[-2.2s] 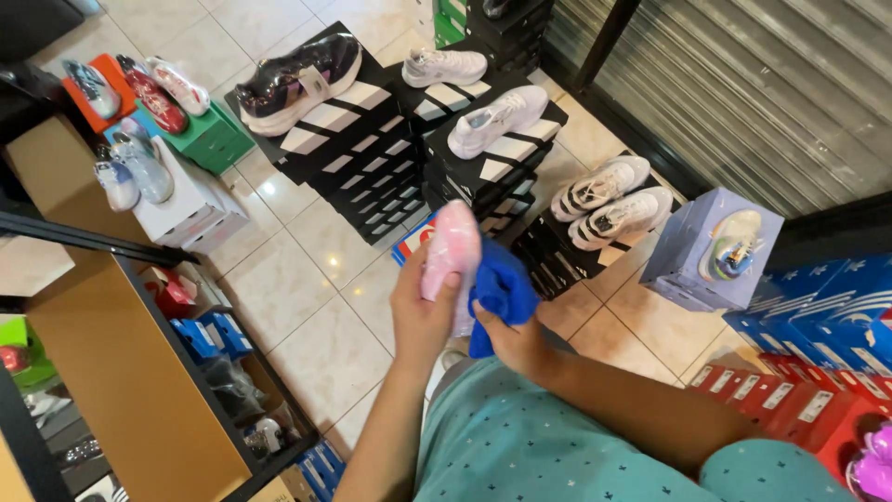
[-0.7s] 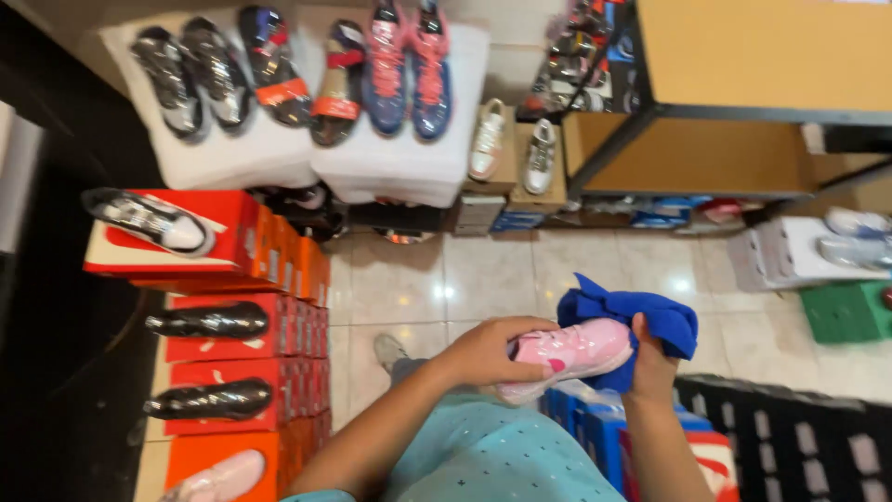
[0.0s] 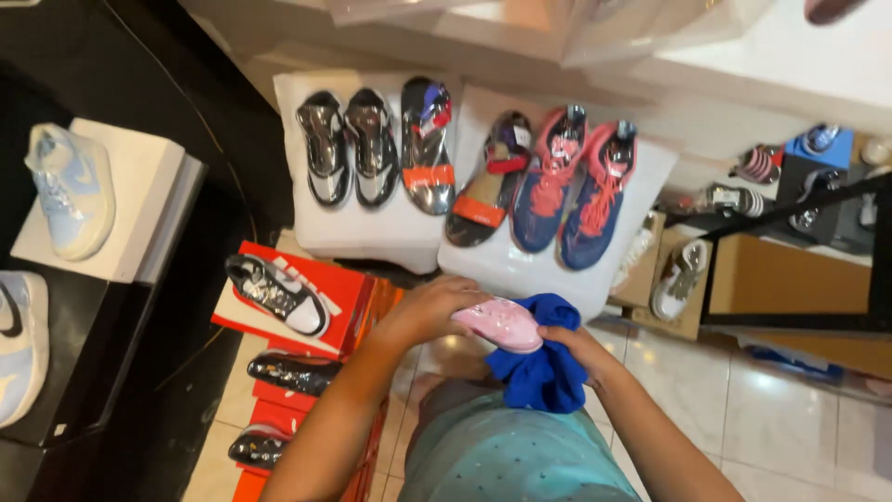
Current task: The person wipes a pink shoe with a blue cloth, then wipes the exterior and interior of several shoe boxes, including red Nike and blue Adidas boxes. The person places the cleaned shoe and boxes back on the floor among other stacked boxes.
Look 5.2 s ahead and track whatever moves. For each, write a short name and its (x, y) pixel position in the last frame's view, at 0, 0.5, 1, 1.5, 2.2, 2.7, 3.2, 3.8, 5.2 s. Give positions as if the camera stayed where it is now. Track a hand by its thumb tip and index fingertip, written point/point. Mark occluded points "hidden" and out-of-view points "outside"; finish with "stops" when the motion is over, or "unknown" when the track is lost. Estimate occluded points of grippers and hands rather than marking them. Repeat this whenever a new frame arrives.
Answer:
small pink shoe: (496, 323) (388, 178) (437, 200) (512, 237) hidden hidden hidden hidden hidden
blue cloth: (544, 360) (460, 218) (495, 258) (661, 489) outside outside outside outside outside
left hand: (476, 335)/(489, 294) (388, 185)/(402, 180) (440, 222)/(459, 206) (674, 465)/(708, 461) outside outside outside outside outside
right hand: (541, 329)/(542, 317) (428, 219)/(431, 200) (480, 262)/(475, 232) (653, 492)/(668, 477) outside outside outside outside outside

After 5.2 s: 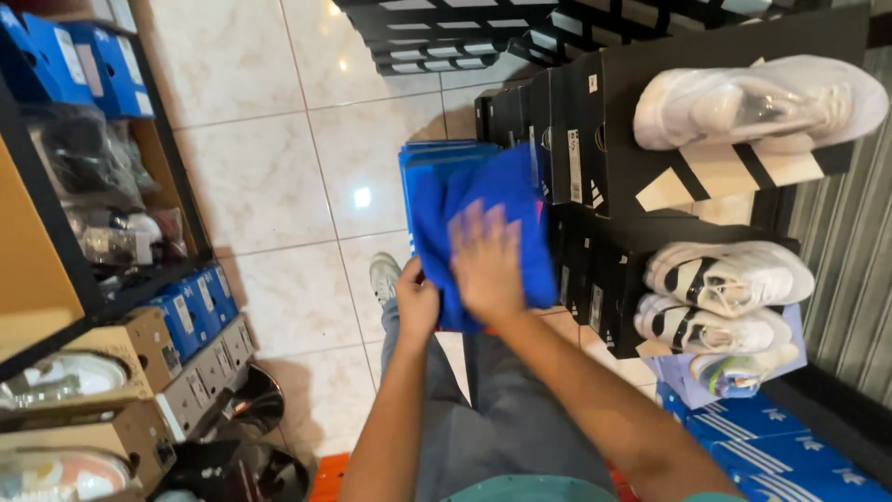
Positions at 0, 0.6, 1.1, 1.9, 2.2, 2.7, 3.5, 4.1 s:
blue cloth: (482, 230) (497, 235) (557, 274) (506, 331) (558, 344) (360, 299) (416, 320) (408, 344)
red Nike shoe box: (485, 258) (457, 259) (483, 258) (487, 253) (474, 281) (448, 285) (447, 268) (446, 280)
left hand: (436, 278)/(438, 254) (431, 262)/(414, 236) (454, 255)/(436, 218) (457, 218)/(436, 186) (458, 238)/(451, 197) (374, 297)/(335, 264) (411, 293)/(406, 274) (398, 316)/(402, 289)
right hand: (459, 262)/(458, 223) (497, 247)/(518, 217) (554, 274)/(573, 267) (499, 326)/(503, 312) (530, 362)/(553, 331) (462, 306)/(485, 257) (449, 294)/(510, 232) (466, 292)/(515, 233)

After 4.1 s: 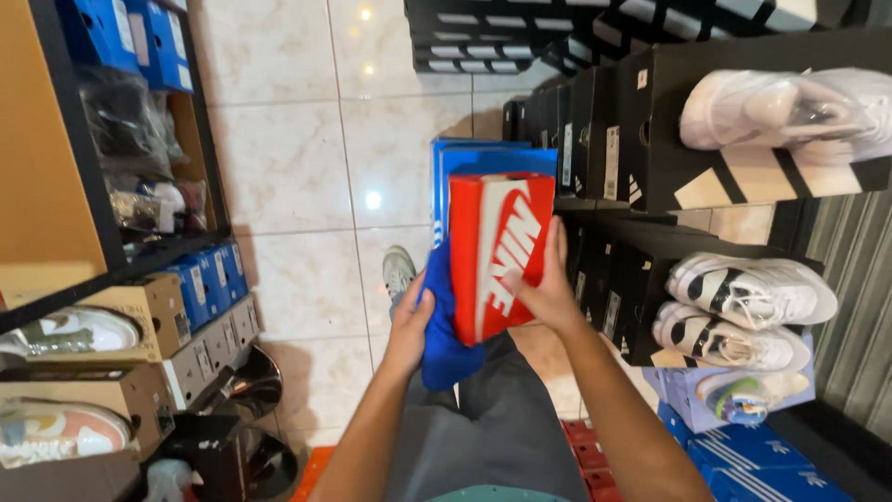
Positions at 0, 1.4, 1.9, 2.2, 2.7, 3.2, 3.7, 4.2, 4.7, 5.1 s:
blue cloth: (443, 328) (574, 228) (568, 230) (561, 267) (373, 319) (429, 316) outside outside outside outside
red Nike shoe box: (500, 255) (523, 253) (520, 251) (525, 248) (502, 256) (492, 292) outside outside outside outside
left hand: (435, 297)/(438, 271) (606, 268)/(619, 232) (593, 266)/(604, 230) (567, 310)/(586, 282) (401, 301)/(390, 293) (442, 271)/(419, 233) outside outside outside outside
right hand: (506, 277)/(558, 220) (613, 329)/(640, 232) (619, 325)/(641, 226) (620, 327)/(645, 221) (466, 322)/(463, 267) (523, 318)/(538, 306) (556, 477)/(534, 451) outside outside outside

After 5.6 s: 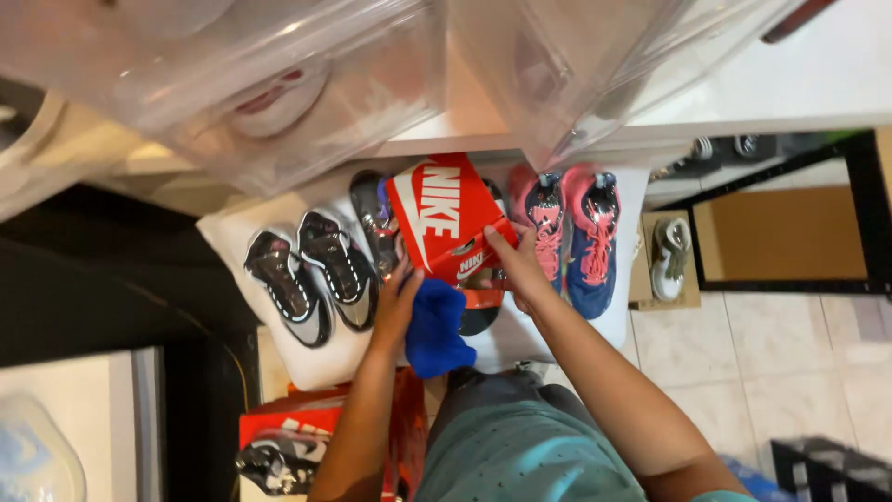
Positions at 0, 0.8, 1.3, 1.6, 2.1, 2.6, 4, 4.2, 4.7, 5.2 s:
blue cloth: (438, 329) (644, 429) outside outside outside outside outside outside outside outside
red Nike shoe box: (449, 218) (508, 237) hidden hidden hidden hidden hidden hidden hidden hidden
left hand: (425, 264)/(409, 249) (663, 393)/(662, 369) outside outside outside outside outside outside outside outside
right hand: (490, 219)/(510, 219) (695, 442)/(672, 403) outside outside outside outside outside outside outside outside

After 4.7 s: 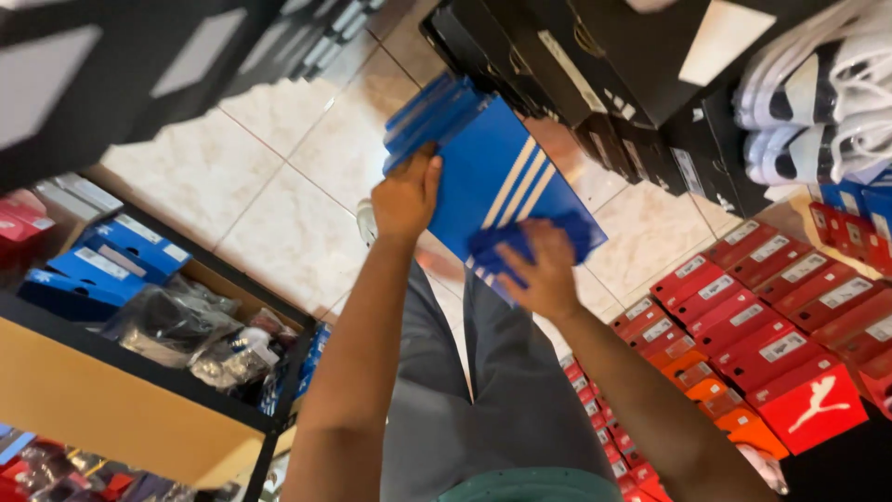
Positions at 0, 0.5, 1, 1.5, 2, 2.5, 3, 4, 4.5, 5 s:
blue cloth: (530, 244) (518, 147) (512, 122) (516, 134) (538, 158) (590, 262) (567, 290) (394, 274) (358, 191) (362, 194)
blue Adidas shoe box: (505, 195) (492, 191) (500, 209) (498, 219) (489, 221) (486, 226) (491, 227) (447, 218) (446, 217) (449, 209)
left hand: (438, 160)/(432, 144) (421, 159)/(410, 151) (430, 164)/(413, 155) (432, 173)/(422, 163) (418, 167)/(410, 159) (421, 171)/(416, 164) (431, 172)/(426, 166) (396, 298)/(371, 280) (367, 189)/(344, 177) (365, 200)/(359, 192)
right hand: (489, 265)/(485, 240) (495, 167)/(503, 130) (509, 111)/(506, 107) (511, 125)/(509, 113) (540, 146)/(528, 141) (594, 249)/(580, 239) (552, 256)/(538, 247) (442, 259)/(453, 217) (438, 228)/(480, 160) (443, 226)/(491, 161)

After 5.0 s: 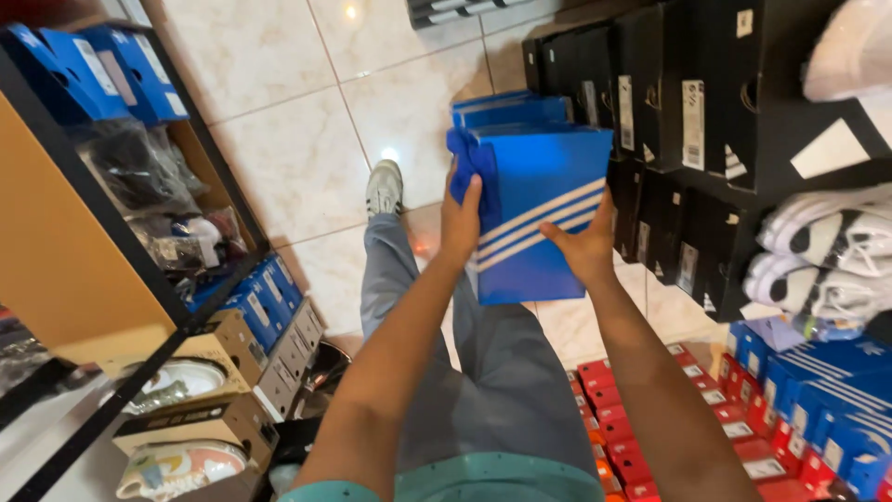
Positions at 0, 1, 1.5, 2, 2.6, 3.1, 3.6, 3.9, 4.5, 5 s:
blue cloth: (472, 174) (487, 120) (545, 141) (608, 213) (489, 264) (355, 232) (419, 229) (379, 275) (448, 264) (420, 274)
blue Adidas shoe box: (539, 216) (570, 215) (576, 230) (542, 220) (488, 227) (457, 227) (459, 222) (457, 229) (465, 225) (465, 226)
left hand: (482, 181)/(463, 172) (573, 121)/(538, 117) (569, 221)/(591, 174) (502, 215)/(470, 184) (386, 227)/(402, 217) (316, 222)/(349, 219) (318, 223)/(343, 228) (320, 220)/(341, 225) (330, 225)/(356, 231) (331, 224)/(350, 227)
right hand: (533, 230)/(598, 186) (563, 223)/(627, 169) (579, 224)/(633, 177) (567, 246)/(604, 205) (477, 300)/(496, 246) (354, 264)/(344, 222) (412, 244)/(407, 214) (380, 316)/(363, 277) (432, 296)/(430, 259) (405, 301)/(404, 265)

